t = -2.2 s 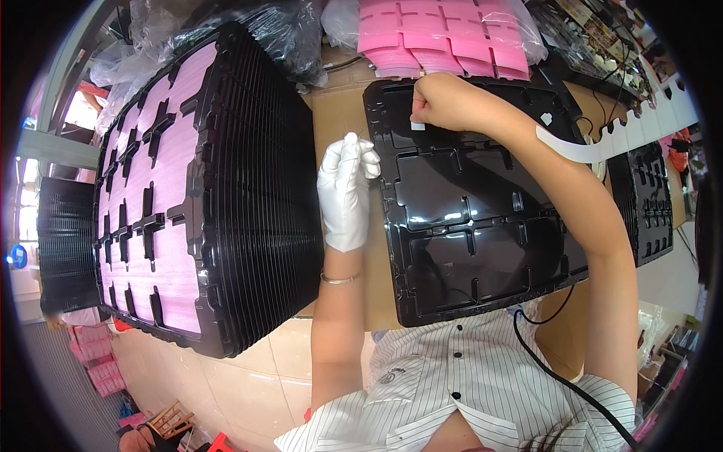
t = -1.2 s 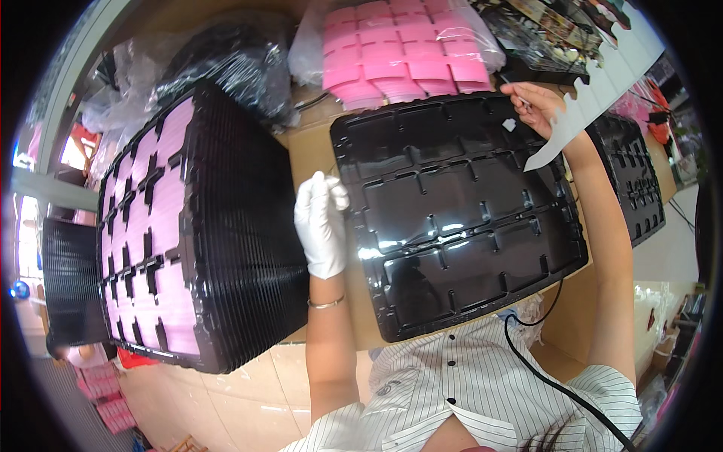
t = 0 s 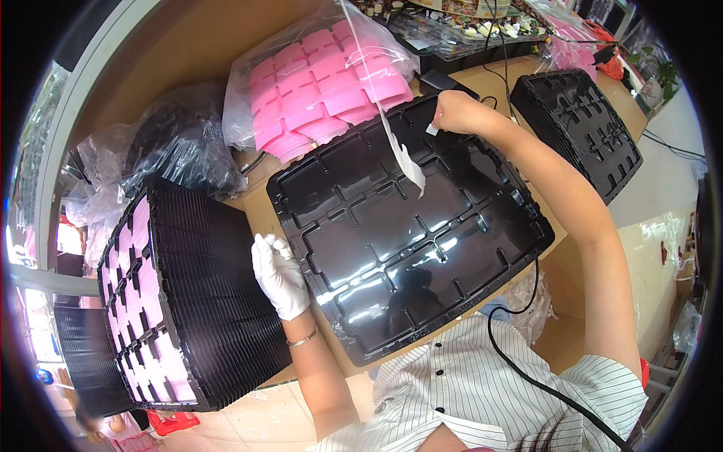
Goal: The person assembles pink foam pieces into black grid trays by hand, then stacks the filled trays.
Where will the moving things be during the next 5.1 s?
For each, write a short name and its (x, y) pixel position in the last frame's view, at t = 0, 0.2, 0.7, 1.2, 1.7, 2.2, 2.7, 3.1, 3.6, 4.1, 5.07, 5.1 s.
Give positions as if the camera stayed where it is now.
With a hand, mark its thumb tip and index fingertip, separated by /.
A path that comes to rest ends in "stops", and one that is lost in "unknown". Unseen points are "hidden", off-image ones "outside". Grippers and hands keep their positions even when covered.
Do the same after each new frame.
pink slotted foam sheet: (322, 85) (322, 85) (322, 85) (322, 85) (322, 85) (322, 85) (322, 85) (320, 79) (321, 80) (322, 82) (357, 131) (358, 139)
left hand: (260, 244)/(262, 235) (260, 243)/(263, 235) (260, 241)/(262, 234) (261, 241)/(263, 233) (261, 235)/(266, 228) (260, 235)/(266, 231) (276, 173)/(272, 166) (319, 149)/(316, 142) (353, 118)/(353, 111) (397, 117)/(393, 113) (254, 192)/(292, 170) (241, 202)/(285, 178)
right hand: (433, 126)/(442, 121) (432, 123)/(445, 123) (429, 127)/(434, 127) (429, 123)/(442, 121) (428, 125)/(431, 119) (548, 281)/(548, 279) (476, 111)/(472, 100) (389, 98)/(385, 86) (388, 95)/(385, 86) (368, 74)/(372, 70) (464, 123)/(456, 117) (466, 133)/(459, 126)

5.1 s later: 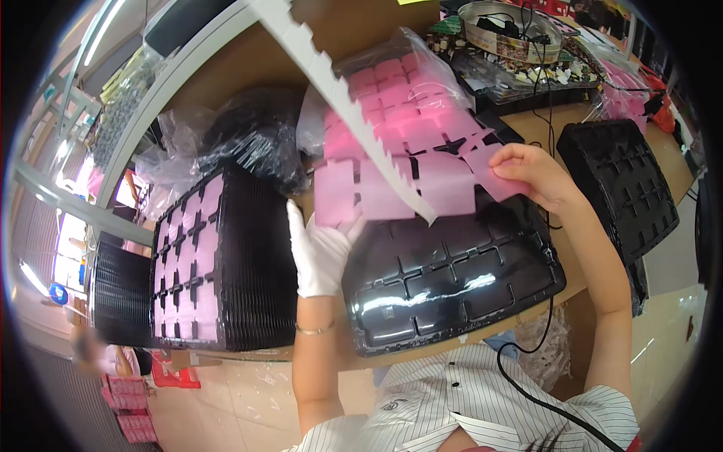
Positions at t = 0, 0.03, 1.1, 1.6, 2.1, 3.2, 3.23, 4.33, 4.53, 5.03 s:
black plastic grid tray: (450, 260) (450, 260) (450, 260) (450, 260) (441, 247) (191, 260) (191, 257) (186, 262) stops
pink slotted foam sheet: (404, 158) (404, 166) (436, 246) (441, 246) (439, 245) (187, 260) stops
long white notched sticker strip: (345, 107) (345, 107) (345, 107) (345, 107) (345, 107) (345, 107) (345, 107) (345, 107) (358, 125) (337, 148)
left hand: (311, 193)/(347, 181) (300, 198)/(340, 186) (349, 250)/(342, 246) (370, 247)/(371, 234) (381, 311)/(338, 248) (141, 325)/(133, 311) (142, 323)/(134, 309) (161, 298)/(145, 282) (359, 249)/(316, 225) (378, 225)/(383, 211)
right hand: (499, 165)/(493, 157) (499, 174)/(494, 166) (539, 196)/(540, 189) (502, 195)/(496, 184) (534, 274)/(522, 220) (573, 244)/(556, 202) (573, 243)/(556, 202) (458, 191)/(432, 159) (404, 219)/(396, 207) (398, 249)/(406, 245)

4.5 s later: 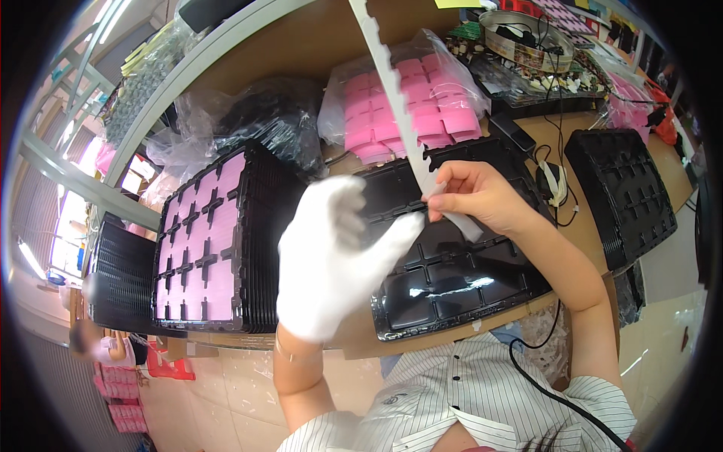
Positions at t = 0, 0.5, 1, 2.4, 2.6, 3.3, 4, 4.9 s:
long white notched sticker strip: (401, 113) (377, 133) (391, 134) (332, 125) (295, 133) (285, 106) (321, 119) (321, 160)
left hand: (404, 220)/(361, 198) (409, 207)/(413, 196) (396, 207)/(403, 208) (435, 216)/(433, 211) (438, 204)/(433, 207) (391, 178)/(395, 180) (410, 186)/(411, 194) (379, 184)/(379, 192)
right hand: (434, 202)/(426, 192) (425, 232)/(431, 230) (419, 240)/(442, 232) (448, 231)/(446, 220) (450, 214)/(452, 207) (488, 164)/(492, 159) (430, 198)/(429, 193) (406, 304)/(408, 233)

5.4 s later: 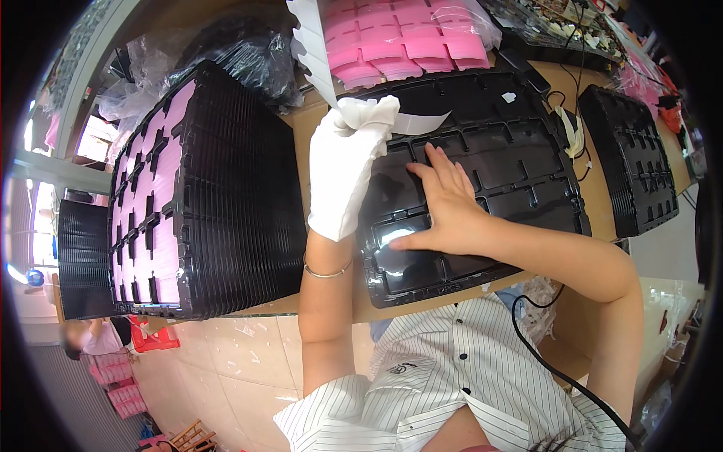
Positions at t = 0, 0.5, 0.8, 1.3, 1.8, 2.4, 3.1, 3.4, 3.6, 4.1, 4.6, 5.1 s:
long white notched sticker strip: (322, 77) (348, 84) (351, 85) (342, 89) (346, 87) (349, 69) (322, 57) (357, 49) (404, 41) (307, 51) (359, 28) (280, 65)
short piece of white backing paper: hidden hidden hidden hidden hidden hidden hidden hidden hidden (555, 205) (546, 217) (573, 309)
left hand: (388, 108)/(385, 118) (397, 113)/(392, 117) (400, 113)/(398, 118) (402, 117)/(403, 126) (413, 110)/(407, 107) (457, 120)/(440, 119) (450, 123)/(443, 121) (482, 130)/(466, 128) (477, 129)/(460, 145) (443, 115)/(429, 107) (413, 143)/(409, 142) (356, 153)/(346, 134)
right hand: (397, 247)/(410, 163) (406, 260)/(412, 168) (403, 254)/(409, 165) (483, 119)/(467, 120) (461, 167)/(458, 149) (483, 171)/(488, 169) (591, 213)/(586, 201) (502, 198)/(504, 177) (500, 203)/(503, 184) (573, 224)/(576, 199) (565, 229)/(551, 210) (589, 293)/(592, 292)

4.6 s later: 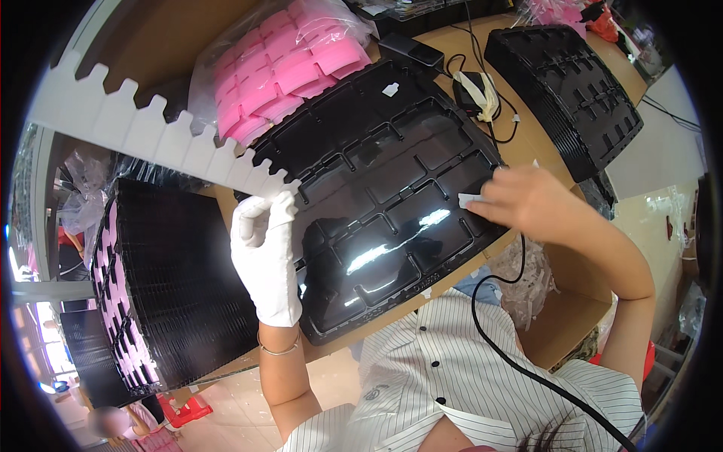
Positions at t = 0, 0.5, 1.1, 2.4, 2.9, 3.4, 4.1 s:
long white notched sticker strip: (169, 141) (151, 182) (404, 3) stops
small white sticker tab: (391, 89) (391, 89) (391, 89) (390, 92) (395, 91) (393, 91) (382, 104)
short piece of white backing paper: (470, 201) (562, 264) hidden hidden hidden hidden hidden
left hand: (278, 199)/(277, 197) (251, 217)/(241, 200) (250, 171)/(248, 165) (246, 184)/(251, 172) stops
right hand: (499, 205)/(474, 192) (574, 242)/(576, 240) (409, 76)/(400, 68) (397, 86)/(404, 87) (397, 87)/(414, 85) (396, 88)/(413, 81) (389, 97)/(396, 93)

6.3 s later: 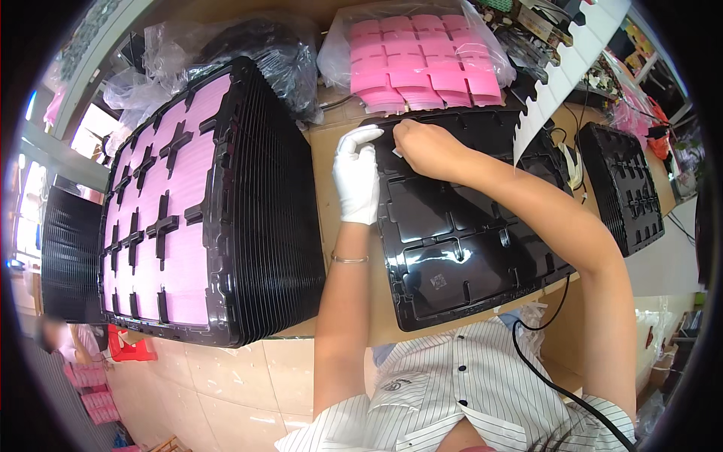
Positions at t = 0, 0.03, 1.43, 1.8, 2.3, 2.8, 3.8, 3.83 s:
left hand: (370, 148)/(378, 134) (370, 149)/(378, 134) (367, 144)/(377, 135) (367, 143)/(376, 134) (363, 147)/(370, 134) (364, 151)/(374, 140) (403, 137)/(412, 127) (428, 136)/(439, 126)
right hand: (401, 146)/(405, 142) (402, 145)/(406, 142) (449, 219)/(449, 220) (491, 243)/(481, 237) (599, 307)/(598, 312) (491, 100)/(487, 86) (473, 66)/(476, 60) (471, 57)/(474, 52)

